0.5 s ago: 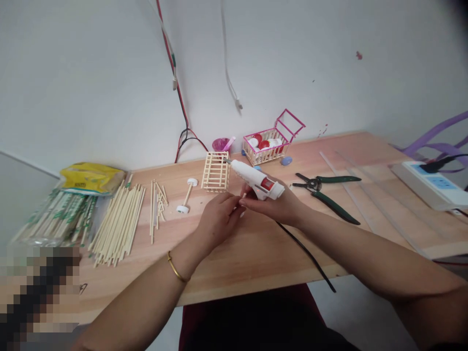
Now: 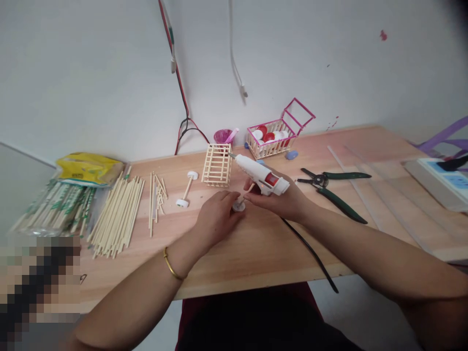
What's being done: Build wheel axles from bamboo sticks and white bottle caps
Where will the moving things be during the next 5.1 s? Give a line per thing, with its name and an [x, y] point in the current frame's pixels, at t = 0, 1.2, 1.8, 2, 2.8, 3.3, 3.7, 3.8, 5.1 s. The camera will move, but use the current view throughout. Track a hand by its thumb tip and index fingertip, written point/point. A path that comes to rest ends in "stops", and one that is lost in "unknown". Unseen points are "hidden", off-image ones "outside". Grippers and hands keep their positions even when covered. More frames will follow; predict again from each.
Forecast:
white hot glue gun: [263, 176] [259, 179] [263, 177] [259, 178] [259, 194] stops
bamboo axle stick: [247, 192] [246, 194] [247, 194] [246, 194] [244, 197] [260, 201] [254, 204] [253, 206] [255, 192]
white bottle cap: [239, 206] [242, 207] [240, 208] [242, 208] [242, 211] [243, 212] [239, 213] [240, 213] [232, 194]
left hand: [242, 212]/[243, 197] [247, 217]/[246, 202] [250, 212]/[248, 201] [247, 205]/[248, 205] [245, 207]/[244, 211] [246, 208]/[247, 207] [242, 224]/[237, 209] [241, 220]/[237, 212] [237, 204]/[234, 188]
right hand: [245, 196]/[248, 188] [245, 196]/[249, 190] [246, 203]/[248, 186] [243, 206]/[245, 187] [274, 200]/[262, 194] [257, 208]/[248, 193] [259, 205]/[252, 203] [258, 205]/[252, 206] [257, 196]/[257, 197]

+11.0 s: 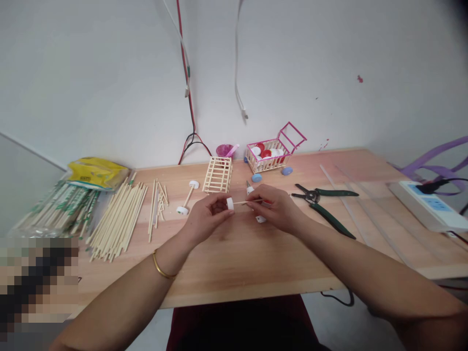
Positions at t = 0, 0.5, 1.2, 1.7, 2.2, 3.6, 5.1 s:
bamboo axle stick: [247, 201] [248, 200] [249, 197] [255, 195] [247, 208] [244, 205] [230, 195]
white bottle cap: [230, 204] [231, 203] [233, 195] [237, 193] [235, 210] [233, 215] [208, 183]
left hand: [233, 212]/[231, 199] [235, 214]/[231, 194] [237, 216]/[234, 209] [235, 215]/[225, 187] [238, 216]/[240, 200] [233, 211]/[237, 207] [232, 207]/[238, 203]
right hand: [250, 204]/[249, 205] [250, 203]/[249, 204] [253, 197]/[252, 204] [258, 197]/[257, 197] [253, 208]/[253, 211] [249, 217]/[247, 203] [249, 208]/[255, 207]

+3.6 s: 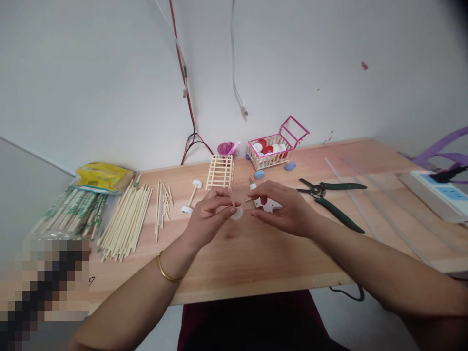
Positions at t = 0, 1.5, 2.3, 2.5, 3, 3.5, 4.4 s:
bamboo axle stick: [247, 202] [233, 192] [247, 191] [249, 192] [248, 193] [247, 194] [257, 197]
white bottle cap: [237, 213] [210, 182] [222, 192] [223, 193] [223, 193] [223, 193] [231, 199]
left hand: [236, 209]/[240, 204] [235, 204]/[241, 200] [220, 196]/[224, 185] [222, 197]/[224, 187] [223, 198]/[225, 188] [222, 197]/[224, 188] [228, 202]/[233, 195]
right hand: [253, 214]/[250, 200] [252, 204]/[258, 203] [265, 193]/[273, 194] [266, 194]/[273, 194] [265, 196]/[273, 196] [264, 196]/[272, 197] [261, 201]/[256, 196]

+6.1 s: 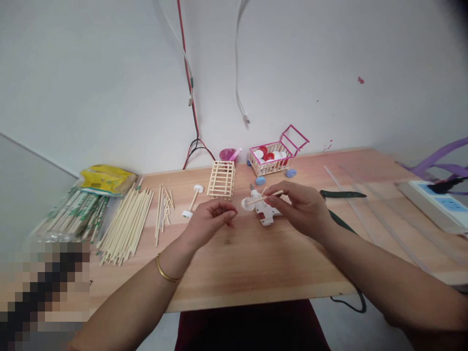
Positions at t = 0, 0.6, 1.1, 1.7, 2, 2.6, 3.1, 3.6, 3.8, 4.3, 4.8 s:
bamboo axle stick: [265, 197] [253, 218] [238, 213] [225, 204] stops
white bottle cap: [248, 204] [249, 233] [237, 226] [226, 216] stops
small white scrap: hidden hidden hidden hidden [293, 188] [280, 190] [272, 192] [269, 190] [266, 189] [271, 188] [273, 194]
left hand: [236, 214]/[235, 212] [249, 228]/[250, 222] [242, 218]/[239, 220] [231, 206]/[225, 207] stops
right hand: [268, 198]/[266, 196] [253, 216]/[253, 219] [264, 201]/[259, 199] [291, 170]/[291, 173] [289, 199]/[300, 200] [278, 185]/[280, 188] [270, 195]/[265, 189] [267, 192]/[262, 186] [267, 190]/[261, 191] [268, 184]/[271, 196] [270, 186]/[275, 196]

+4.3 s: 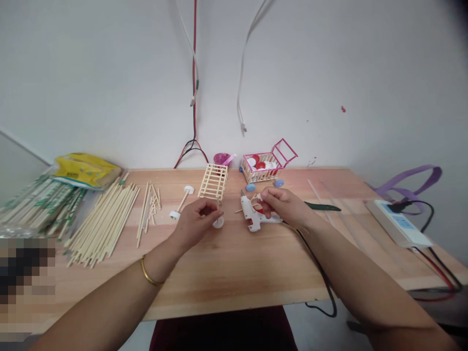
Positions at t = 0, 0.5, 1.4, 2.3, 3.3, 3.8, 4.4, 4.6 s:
small white scrap: [262, 196] [263, 202] [271, 204] [261, 204] [171, 331] hidden hidden hidden
left hand: [222, 211]/[216, 213] [223, 212]/[217, 213] [222, 212]/[217, 214] [222, 211]/[217, 213] [221, 211]/[222, 211] [221, 211]/[223, 211] [224, 216]/[228, 217] [224, 217]/[230, 216]
right hand: [259, 192]/[260, 203] [261, 194]/[265, 204] [266, 188]/[267, 206] [261, 195]/[253, 202] [223, 241]/[219, 244] [223, 275]/[221, 281] [231, 227]/[228, 217] [229, 230]/[228, 218]

